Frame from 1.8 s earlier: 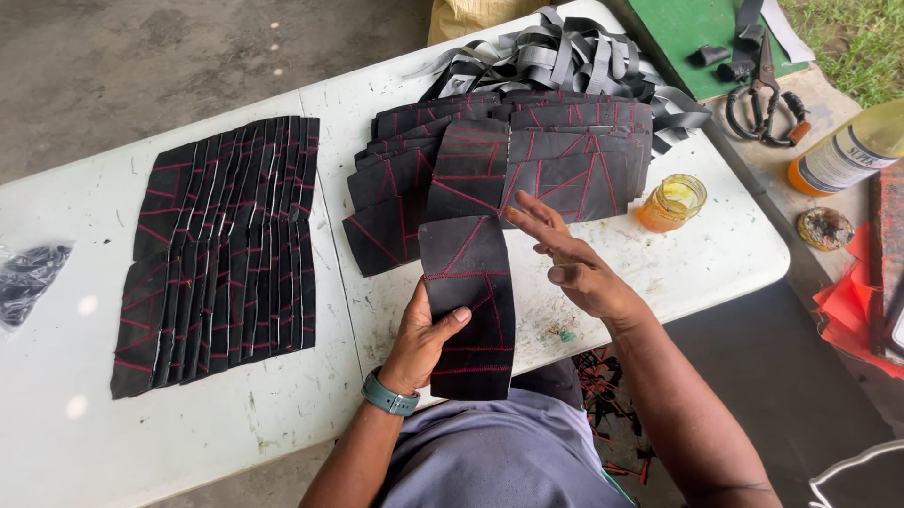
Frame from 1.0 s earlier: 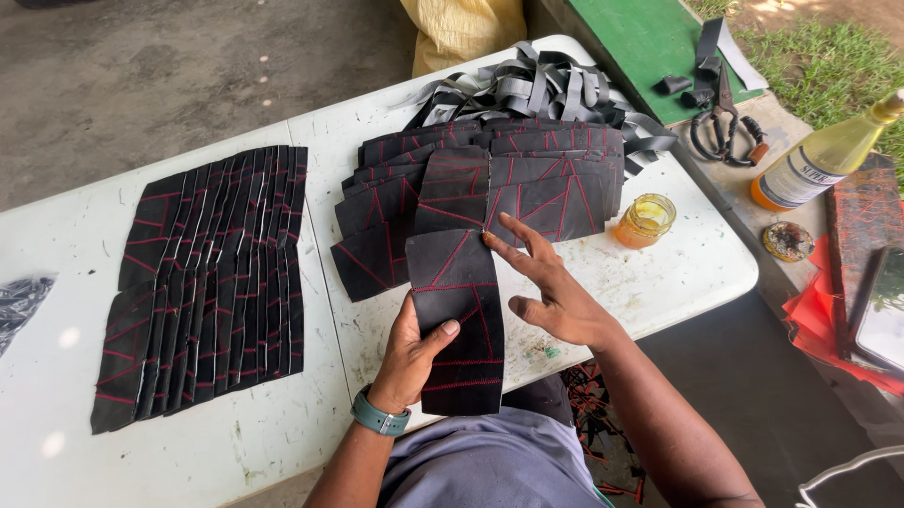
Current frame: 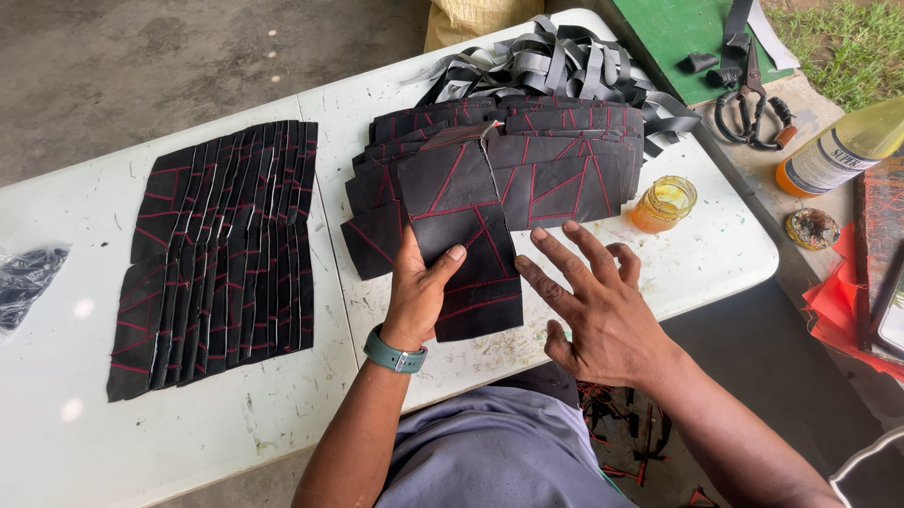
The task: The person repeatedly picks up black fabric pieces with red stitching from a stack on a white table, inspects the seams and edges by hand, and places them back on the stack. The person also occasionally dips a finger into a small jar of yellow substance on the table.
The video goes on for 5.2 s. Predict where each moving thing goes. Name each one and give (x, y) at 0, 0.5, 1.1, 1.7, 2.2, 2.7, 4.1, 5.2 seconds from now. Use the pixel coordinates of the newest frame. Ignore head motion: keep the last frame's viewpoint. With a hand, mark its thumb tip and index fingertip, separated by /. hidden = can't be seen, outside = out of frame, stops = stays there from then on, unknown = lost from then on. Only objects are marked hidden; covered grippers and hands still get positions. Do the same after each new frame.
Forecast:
black fabric strip with red stitching: (452, 198) (446, 192) (453, 208) (420, 198) (424, 196) (454, 241) (163, 209) (96, 267)
left hand: (464, 246)/(440, 199) (461, 241)/(444, 196) (457, 258)/(442, 212) (446, 237)/(416, 193) (445, 231)/(413, 191) (452, 296)/(440, 232) (156, 267)/(107, 162) (97, 291)/(73, 268)
right hand: (559, 326)/(519, 261) (597, 328)/(575, 293) (681, 207)/(680, 186) (593, 324)/(561, 233) (547, 361)/(517, 273) (547, 315)/(528, 219) (565, 302)/(584, 222) (524, 298)/(520, 221)

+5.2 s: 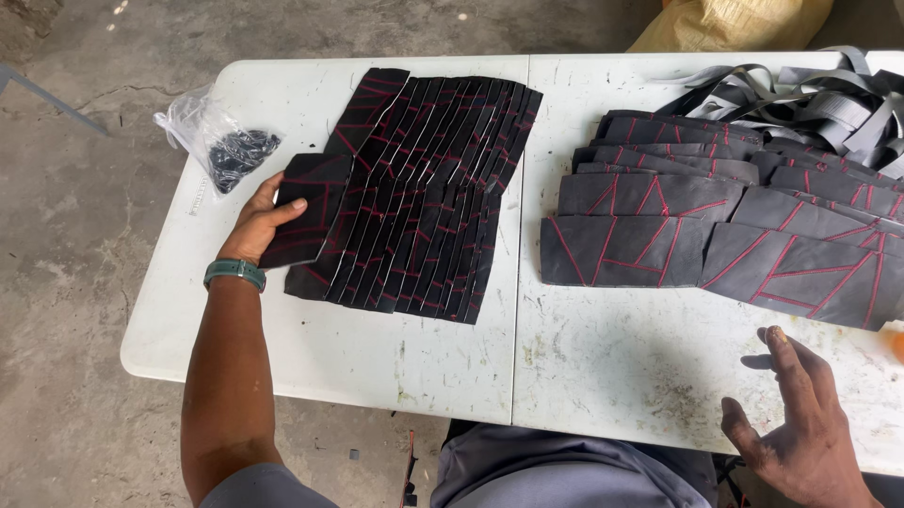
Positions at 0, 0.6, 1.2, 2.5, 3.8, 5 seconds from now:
black fabric strip with red stitching: (319, 186) (337, 175) stops
black fabric strip with red stitching: (718, 258) (718, 258) (718, 258) (593, 135) (669, 282) (650, 263)
left hand: (305, 204)/(288, 171) (316, 245)/(289, 200) (677, 269)/(700, 212) (632, 111)/(619, 42) (721, 320)/(744, 228) (710, 274)/(714, 188)
right hand: (726, 406)/(776, 328) (709, 414)/(743, 338) outside outside outside (738, 445)/(741, 371)

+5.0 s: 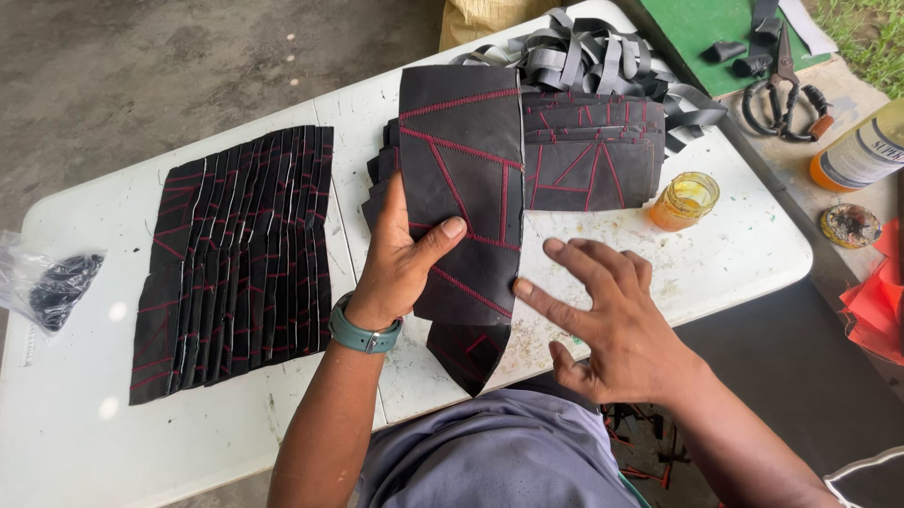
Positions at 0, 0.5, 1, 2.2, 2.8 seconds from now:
black fabric strip with red stitching: (463, 233) (453, 216) (456, 231) (448, 252) (444, 248)
left hand: (459, 224)/(439, 157) (442, 187)/(417, 131) (455, 301)/(457, 288) (456, 326)/(439, 278) (456, 315)/(435, 270)
right hand: (559, 349)/(516, 290) (527, 343)/(543, 269) (545, 270)/(562, 212) (527, 286)/(493, 228) (524, 341)/(488, 269)

